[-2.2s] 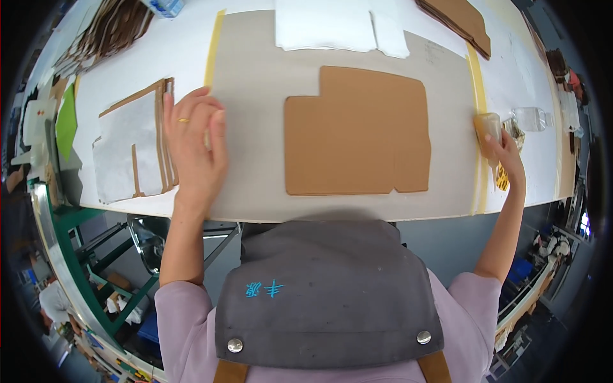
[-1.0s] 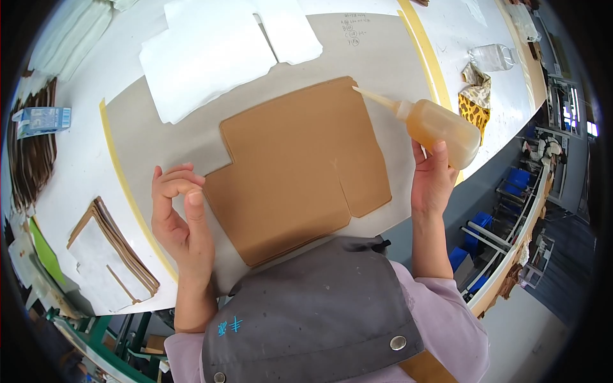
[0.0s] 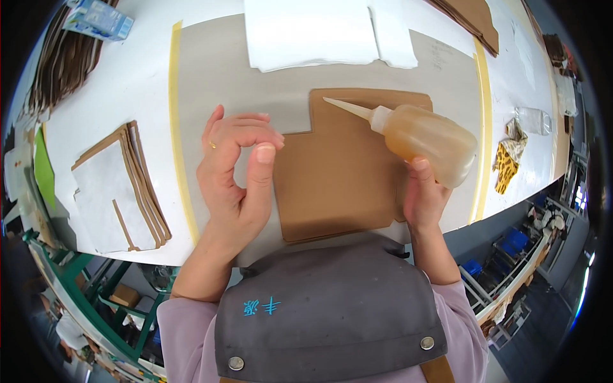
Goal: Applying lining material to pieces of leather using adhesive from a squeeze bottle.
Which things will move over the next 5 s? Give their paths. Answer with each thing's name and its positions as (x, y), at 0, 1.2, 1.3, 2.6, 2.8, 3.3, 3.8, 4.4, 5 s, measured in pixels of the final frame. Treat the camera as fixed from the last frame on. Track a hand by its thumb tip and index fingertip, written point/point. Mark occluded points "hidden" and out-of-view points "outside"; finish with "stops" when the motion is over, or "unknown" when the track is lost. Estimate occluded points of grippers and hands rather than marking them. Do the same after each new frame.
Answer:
glue squeeze bottle: (424, 140) (380, 194) (379, 195) (485, 172) (480, 196) (481, 161) (485, 178) (466, 180) (416, 236)
left hand: (271, 143)/(273, 145) (238, 101)/(253, 108) (238, 99)/(253, 106) (198, 86)/(213, 93) (199, 83)/(211, 90) (197, 88)/(211, 91) (202, 86)/(217, 92) (202, 88)/(216, 94) (214, 87)/(228, 88)
right hand: (414, 159)/(436, 129) (385, 224)/(383, 150) (385, 233)/(381, 156) (486, 180)/(487, 153) (481, 208)/(491, 179) (477, 173)/(482, 145) (485, 191)/(487, 164) (466, 193)/(471, 163) (403, 260)/(429, 200)

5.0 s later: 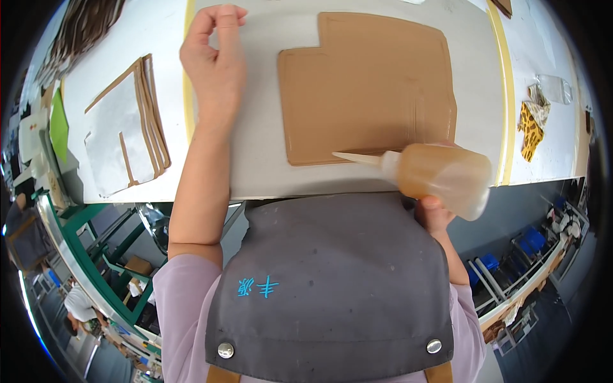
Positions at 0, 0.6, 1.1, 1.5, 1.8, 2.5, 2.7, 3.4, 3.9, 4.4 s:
glue squeeze bottle: (439, 175) (505, 123) (518, 107) stops
left hand: (224, 10)/(238, 16) (238, 20)/(233, 50) (219, 23)/(222, 44) outside outside outside outside outside outside outside
right hand: (425, 200)/(452, 141) (496, 136)/(511, 113) outside outside outside (417, 9)/(415, 2) outside outside outside/(412, 2) outside/(418, 1)

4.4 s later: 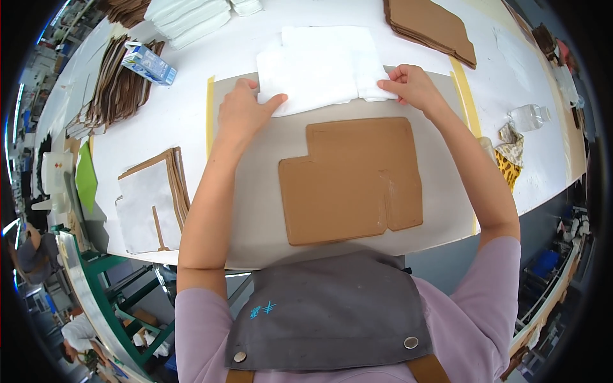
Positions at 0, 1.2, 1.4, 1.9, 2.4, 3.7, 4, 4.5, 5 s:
white lining sheet: (324, 77) (354, 170) (349, 158) (351, 156) (350, 159) (346, 161) (346, 162) (346, 160) (351, 161)
left hand: (283, 100)/(249, 87) (287, 206)/(296, 189) (289, 193)/(295, 177) (294, 185)/(300, 170) (293, 189)/(299, 175) (292, 192)/(294, 177) (291, 192)/(294, 178) (287, 186)/(282, 165) (341, 207)/(331, 153)
right hand: (378, 83)/(390, 83) (423, 189)/(417, 170) (420, 174)/(414, 152) (422, 162)/(414, 148) (418, 165)/(410, 151) stops

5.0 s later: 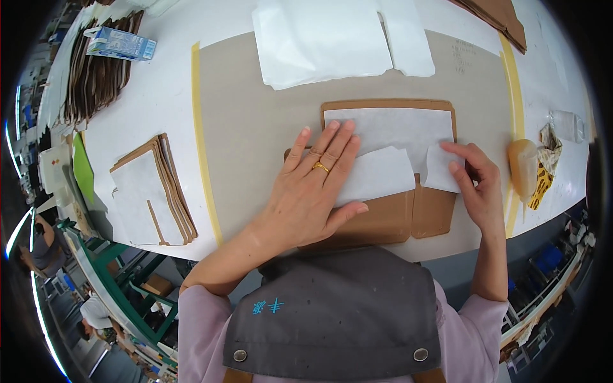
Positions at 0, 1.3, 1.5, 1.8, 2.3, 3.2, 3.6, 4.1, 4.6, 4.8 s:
white lining sheet: (378, 155) (415, 169) (416, 166) (419, 164) (427, 163) (377, 170) (378, 175) (377, 174) (387, 172) (387, 172)
left hand: (360, 205)/(353, 139) (428, 162)/(445, 139) (421, 163)/(445, 144) (422, 165)/(447, 143) (421, 163)/(447, 129) (316, 217)/(330, 180) (309, 230)/(336, 228) (305, 233)/(331, 230) (376, 236)/(410, 188) (366, 248)/(403, 210)
right hand: (452, 165)/(445, 148) (452, 222)/(443, 211) (445, 224)/(436, 214) (442, 222)/(434, 214) (428, 224)/(437, 197) (407, 221)/(400, 203) (404, 233)/(397, 225) (396, 239)/(392, 229) (414, 233)/(414, 177) (418, 253)/(416, 197)

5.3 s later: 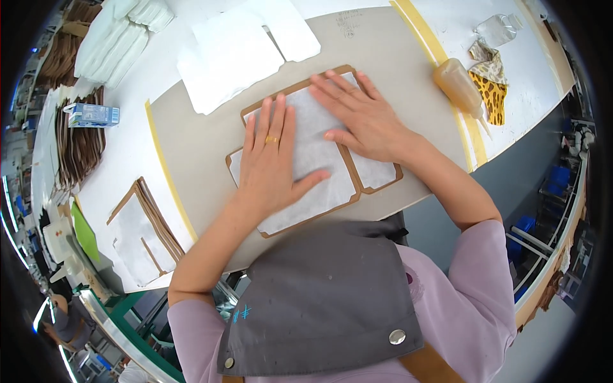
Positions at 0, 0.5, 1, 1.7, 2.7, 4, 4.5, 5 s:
glue squeeze bottle: (458, 87) (458, 87) (458, 87) (458, 87) (458, 87) (451, 102) (448, 106) (444, 105)
brown leather piece: (314, 153) (314, 153) (313, 150) (299, 164) (140, 232) stops
white lining sheet: (312, 153) (312, 153) (313, 150) (300, 164) (138, 233) stops
right hand: (325, 135)/(312, 90) (360, 73)/(362, 69) (356, 67)/(355, 66) (386, 108)/(380, 91) (164, 161)/(170, 172) (452, 106)/(454, 89) (450, 111)/(455, 95) (446, 105)/(451, 93)

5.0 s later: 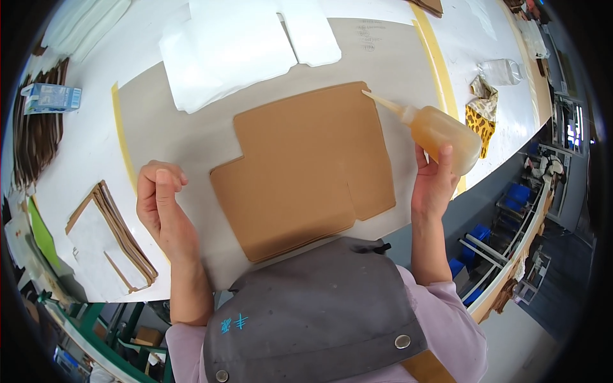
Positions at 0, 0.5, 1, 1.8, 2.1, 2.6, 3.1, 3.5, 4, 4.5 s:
glue squeeze bottle: (442, 138) (387, 132) (378, 123) (337, 170) (434, 90) (438, 55) (447, 110) (454, 177) (436, 125) (451, 150)
left hand: (161, 170)/(173, 190) (158, 176)/(175, 207) (166, 170)/(167, 203) (151, 154)/(160, 173) (147, 146)/(158, 167) (152, 137)/(161, 170) (152, 136)/(161, 166) (146, 134)/(155, 165) (147, 140)/(155, 162) (152, 138)/(158, 167)
right hand: (448, 144)/(451, 128) (387, 148)/(396, 116) (373, 143)/(384, 99) (335, 204)/(333, 142) (458, 106)/(430, 81) (445, 55)/(433, 42) (449, 114)/(448, 89) (456, 187)/(461, 156) (435, 140)/(435, 110) (461, 162)/(450, 133)

